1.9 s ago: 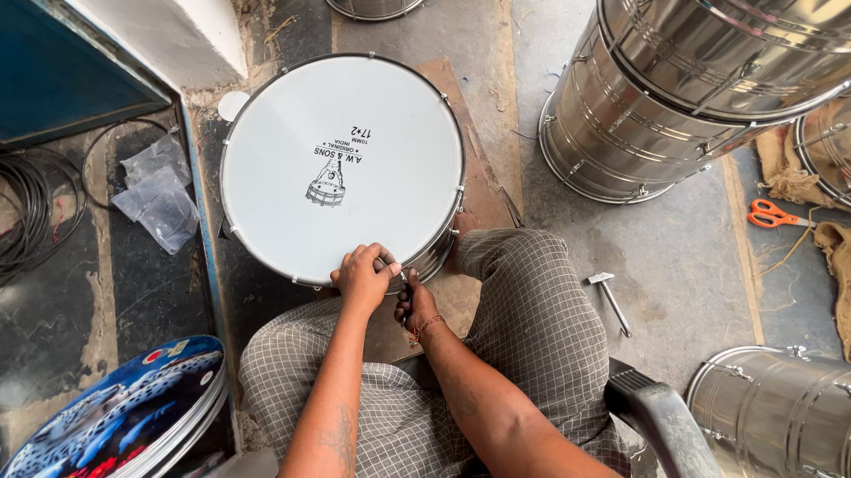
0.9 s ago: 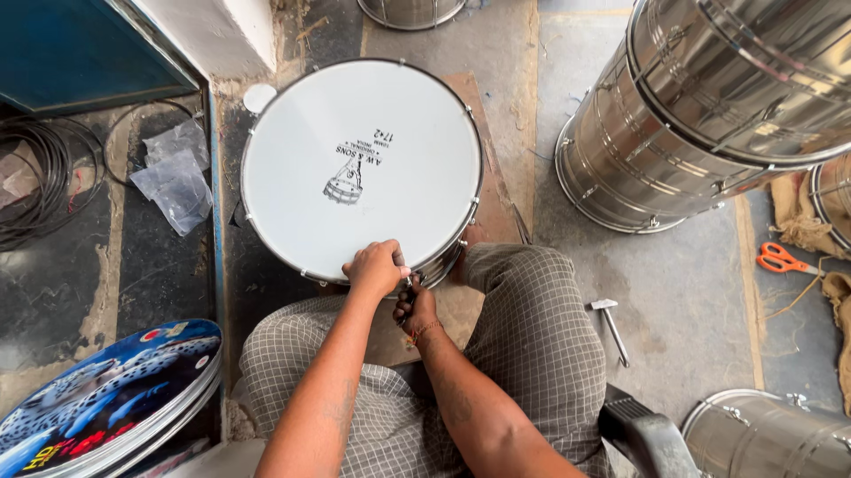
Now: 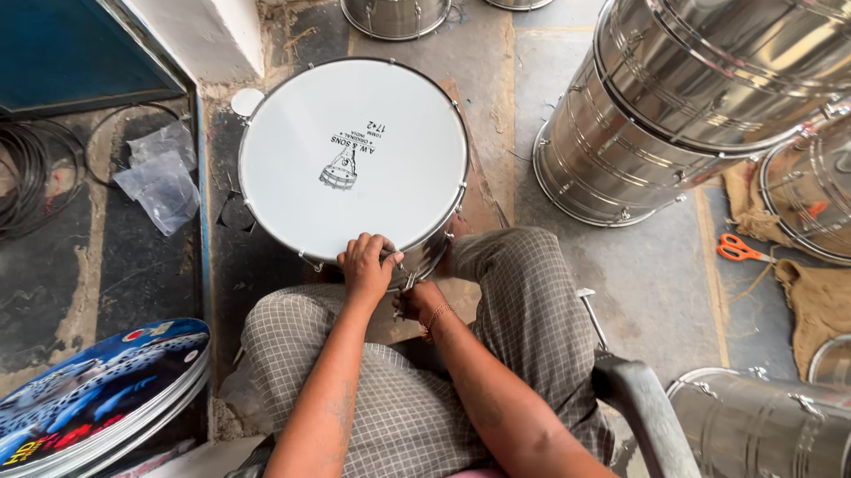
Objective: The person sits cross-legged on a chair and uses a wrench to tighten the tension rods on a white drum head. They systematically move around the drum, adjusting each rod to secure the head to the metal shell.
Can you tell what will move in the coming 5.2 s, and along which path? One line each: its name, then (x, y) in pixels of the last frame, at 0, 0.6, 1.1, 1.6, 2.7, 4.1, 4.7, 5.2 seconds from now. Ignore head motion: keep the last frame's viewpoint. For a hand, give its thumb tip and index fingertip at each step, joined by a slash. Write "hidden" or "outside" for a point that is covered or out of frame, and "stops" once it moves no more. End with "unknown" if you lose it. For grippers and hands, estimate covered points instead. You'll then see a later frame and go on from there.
left hand: (403, 255)/(390, 250) (403, 261)/(385, 251) (402, 263)/(385, 254) (424, 253)/(406, 239) (417, 254)/(397, 238) (409, 256)/(393, 248) stops
right hand: (403, 287)/(402, 287) (370, 277)/(369, 279) (373, 272)/(372, 274) (438, 272)/(443, 272) (407, 293)/(404, 297) (387, 279)/(385, 279) (430, 280)/(432, 284) (381, 277)/(380, 274)

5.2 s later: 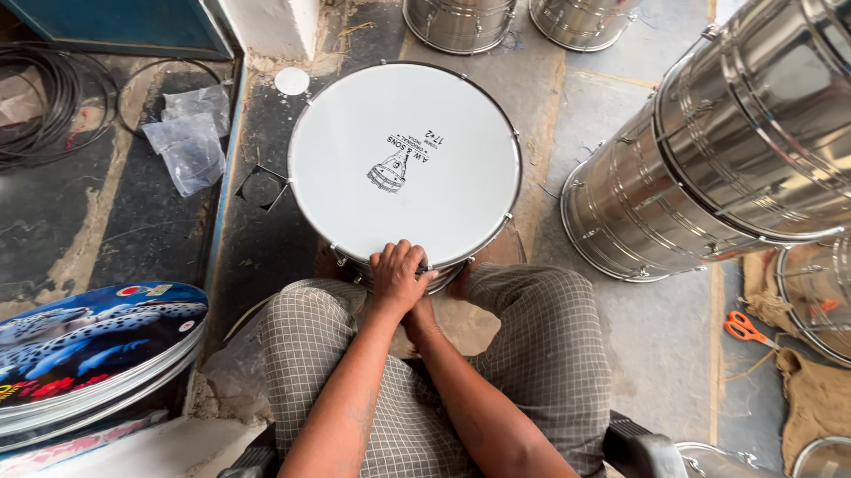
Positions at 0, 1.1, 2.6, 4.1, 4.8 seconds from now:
steel drum with white head: (404, 166) (404, 166) (441, 203) (420, 199) (420, 199)
small metal wrench: hidden hidden (561, 210) (431, 293) (433, 299)
left hand: (436, 275)/(421, 263) (435, 277)/(423, 263) (443, 264)/(439, 264) (439, 280)/(425, 269) (449, 286)/(435, 268)
right hand: (394, 286)/(393, 283) (393, 293)/(396, 279) (541, 208)/(551, 217) (439, 300)/(437, 305) (433, 286)/(427, 284)

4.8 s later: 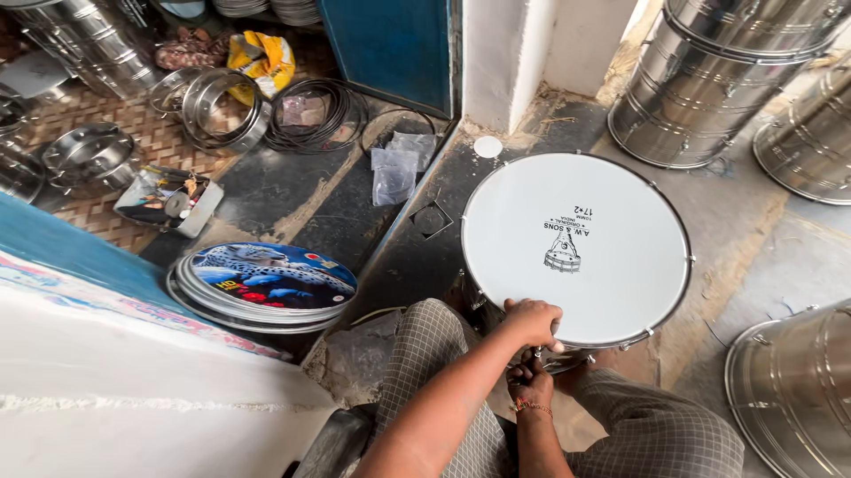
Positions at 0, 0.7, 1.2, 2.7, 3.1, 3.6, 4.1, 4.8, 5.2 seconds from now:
right hand: (538, 349)/(533, 344) (538, 353)/(530, 349) (538, 350)/(527, 353) (506, 354)/(503, 351) (555, 365)/(559, 369) (506, 364)/(502, 356) (507, 338)/(501, 333) (546, 366)/(541, 371) (505, 347)/(500, 348)

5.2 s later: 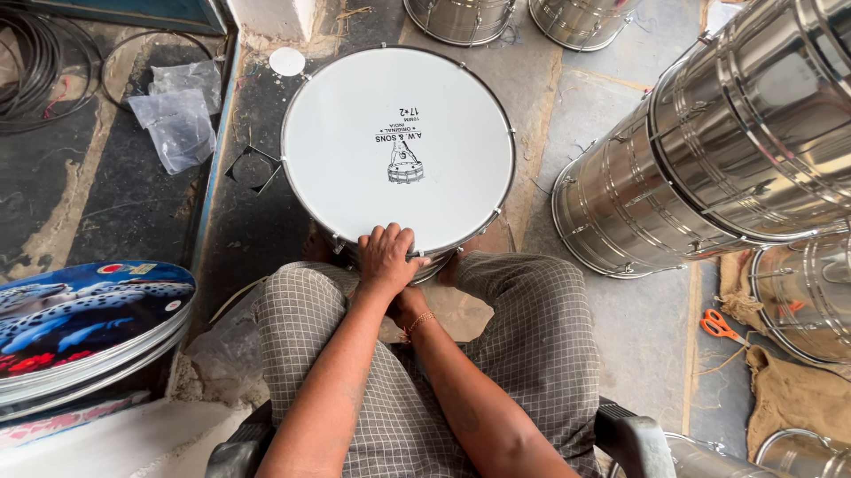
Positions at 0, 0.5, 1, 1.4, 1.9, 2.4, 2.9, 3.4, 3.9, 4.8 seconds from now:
right hand: (385, 278)/(380, 280) (428, 285)/(427, 288) (390, 282)/(387, 279) (420, 297)/(417, 293) (392, 295)/(386, 296) (412, 278)/(408, 282) (396, 295)/(395, 294) (425, 293)/(429, 294) (394, 291)/(389, 297) (405, 300)/(404, 305)

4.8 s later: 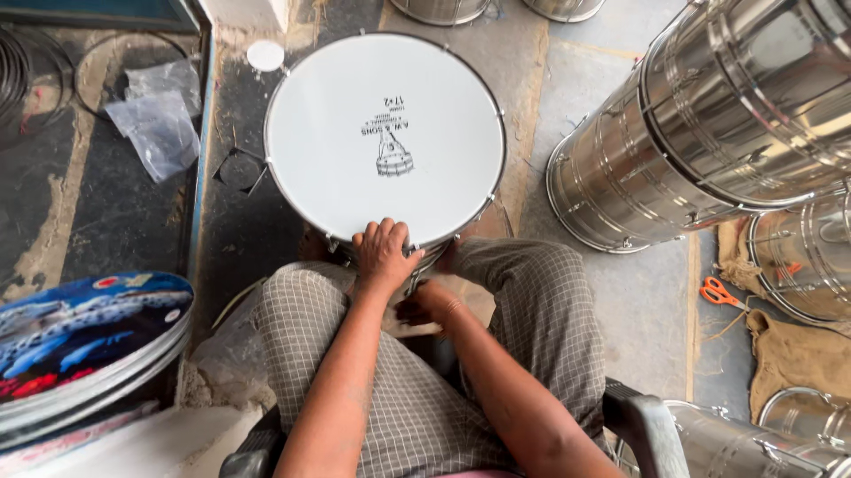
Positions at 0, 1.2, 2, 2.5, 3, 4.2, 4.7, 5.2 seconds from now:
small metal wrench: (410, 289) hidden (452, 255) (477, 225) (468, 228) (393, 286) (384, 287) (382, 285)
short dark metal tool: (410, 248) (408, 253) (381, 236) hidden hidden (388, 251) stops
left hand: (421, 254)/(404, 239) (419, 260)/(401, 245) (396, 231)/(382, 220) (303, 218)/(292, 228) (391, 249)/(370, 247) (402, 262)/(389, 258) stops
right hand: (404, 294)/(404, 299) (387, 281)/(378, 287) (450, 259)/(446, 265) (458, 230)/(466, 234) (467, 226)/(472, 220) (399, 285)/(390, 284) (389, 276)/(382, 281) (387, 277)/(382, 287)

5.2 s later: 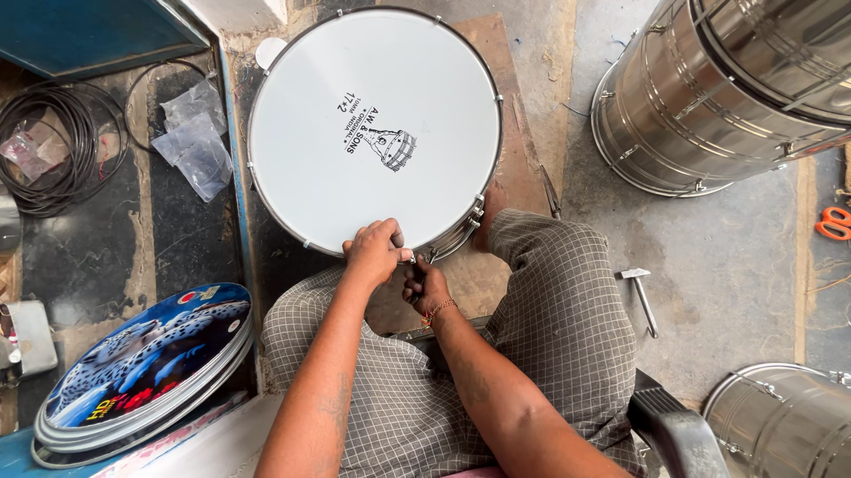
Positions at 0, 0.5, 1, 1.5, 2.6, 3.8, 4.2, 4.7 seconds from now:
right hand: (420, 258)/(415, 269) (420, 259)/(415, 262) (419, 261)/(416, 265) (428, 269)/(426, 275) (399, 272)/(400, 273) (421, 278)/(427, 283) (433, 289)/(436, 292) (404, 263)/(398, 259)

